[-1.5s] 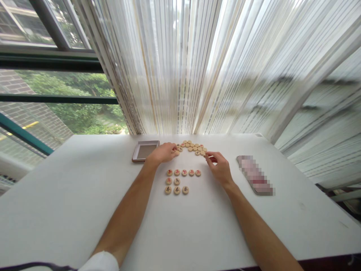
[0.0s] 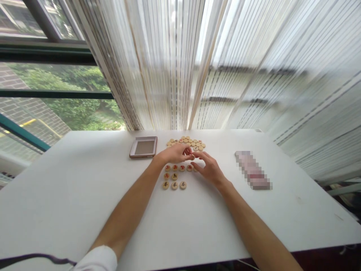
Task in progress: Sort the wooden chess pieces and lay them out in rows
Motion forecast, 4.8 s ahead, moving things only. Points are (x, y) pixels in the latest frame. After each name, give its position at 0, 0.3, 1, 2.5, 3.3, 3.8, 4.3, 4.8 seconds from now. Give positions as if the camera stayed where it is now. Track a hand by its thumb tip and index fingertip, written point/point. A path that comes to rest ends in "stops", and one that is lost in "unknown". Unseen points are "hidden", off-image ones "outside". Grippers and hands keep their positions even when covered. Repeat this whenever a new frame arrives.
left hand: (194, 158)/(191, 156) (193, 158)/(193, 157) (198, 160)/(192, 158) (201, 159)/(194, 162) (196, 156)/(195, 159) (197, 159)/(196, 160) (197, 156)/(196, 158) (202, 159)/(195, 161)
right hand: (194, 162)/(191, 154) (193, 161)/(193, 157) (193, 161)/(193, 157) (196, 159)/(195, 153) (198, 158)/(197, 153) (197, 158)/(199, 155) (199, 156)/(198, 151) (196, 160)/(196, 155)

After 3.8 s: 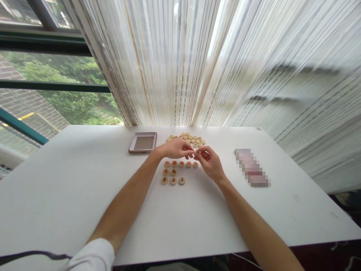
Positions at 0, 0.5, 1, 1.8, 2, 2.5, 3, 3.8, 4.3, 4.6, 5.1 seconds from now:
round wooden chess piece with black character: (196, 152) (197, 150) (196, 151) (194, 153) (197, 151) (191, 178) (189, 179) stops
left hand: (195, 155)/(195, 157) (196, 152)/(195, 155) (200, 155)/(193, 158) (195, 154)/(194, 159) (190, 152)/(190, 155) (172, 149)/(169, 152) (170, 151)/(166, 152) (167, 150)/(165, 150) (169, 145)/(166, 141) (171, 145)/(169, 144) (192, 152)/(194, 150)
right hand: (196, 154)/(197, 152) (198, 152)/(196, 148) (195, 156)/(195, 151) (195, 155)/(194, 150) (196, 153)/(194, 147) (190, 177)/(193, 177) (189, 179)/(189, 181) (190, 178)/(188, 180) (196, 161)/(194, 161) (197, 159)/(194, 159) (194, 159)/(195, 149)

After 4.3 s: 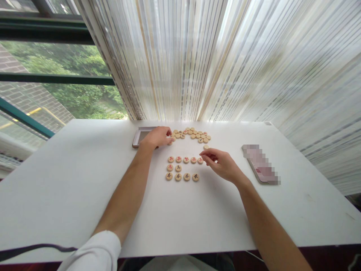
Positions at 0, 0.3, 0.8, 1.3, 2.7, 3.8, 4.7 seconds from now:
round wooden chess piece with black character: hidden hidden hidden (200, 149) (208, 143) (198, 153) (181, 206)
left hand: (174, 140)/(171, 136) (177, 140)/(174, 139) (199, 148)/(201, 145) (202, 150)/(205, 149) (190, 146)/(191, 143) (181, 172)/(181, 168) (183, 212)/(183, 204)
right hand: (203, 157)/(200, 157) (204, 155)/(201, 154) (201, 155)/(202, 145) (200, 154)/(200, 148) (208, 147)/(208, 142) (198, 159)/(196, 152) (185, 207)/(181, 201)

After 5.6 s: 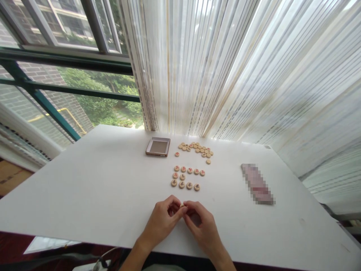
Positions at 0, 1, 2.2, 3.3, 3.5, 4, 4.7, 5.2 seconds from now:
round wooden chess piece with black character: (183, 207) (187, 205) (188, 206) (187, 202) (187, 203) (177, 193) (170, 187) (173, 191)
left hand: (186, 208)/(183, 210) (184, 206)/(186, 212) (189, 208)/(188, 204) (187, 205)/(188, 198) (189, 208)/(190, 200) (181, 194)/(177, 191) (173, 191)/(172, 184) (174, 196)/(174, 189)
right hand: (186, 213)/(183, 206) (189, 209)/(184, 198) (194, 205)/(190, 205) (192, 206)/(190, 202) (191, 207)/(190, 202) (194, 204)/(190, 202) (194, 205)/(190, 204) (209, 196)/(209, 177)

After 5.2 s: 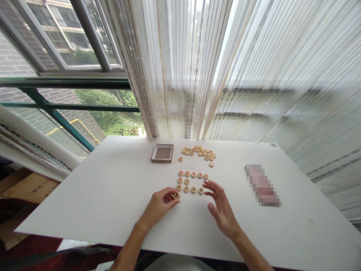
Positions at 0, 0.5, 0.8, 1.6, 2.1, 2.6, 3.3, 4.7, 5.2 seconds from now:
left hand: (179, 200)/(178, 194) (176, 201)/(174, 197) (179, 200)/(177, 197) (176, 197)/(176, 194) (178, 195)/(180, 190) (178, 200)/(179, 190) (179, 204)/(181, 196) (183, 181)/(183, 173) (187, 162)/(188, 155)
right hand: (209, 200)/(210, 181) (216, 154)/(221, 141) (219, 150)/(222, 140) (218, 150)/(220, 145) (218, 151)/(220, 145) unknown

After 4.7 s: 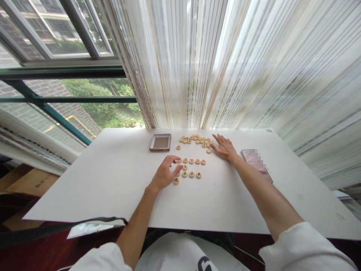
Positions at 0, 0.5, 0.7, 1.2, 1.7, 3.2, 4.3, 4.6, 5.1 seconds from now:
round pale wooden chess piece: (209, 151) (210, 154) (211, 155) (212, 159) (214, 167) (218, 166) (220, 168) (216, 173) (188, 183)
round wooden chess piece with red character: (178, 148) hidden hidden hidden hidden (189, 148) (184, 147) stops
left hand: (181, 166)/(181, 159) (184, 150)/(186, 144) (180, 150)/(183, 144) (184, 148)/(186, 148) (186, 147)/(187, 145) (190, 150)/(192, 148) (186, 149)/(186, 148) (183, 150)/(185, 149) (182, 151)/(186, 150)
right hand: (211, 145)/(213, 135) (209, 157)/(206, 146) (210, 160)/(206, 151) (215, 163)/(210, 160) (217, 171)/(212, 168) (220, 166)/(218, 161) (220, 167)/(223, 168) (216, 172)/(215, 170) (190, 184)/(186, 182)

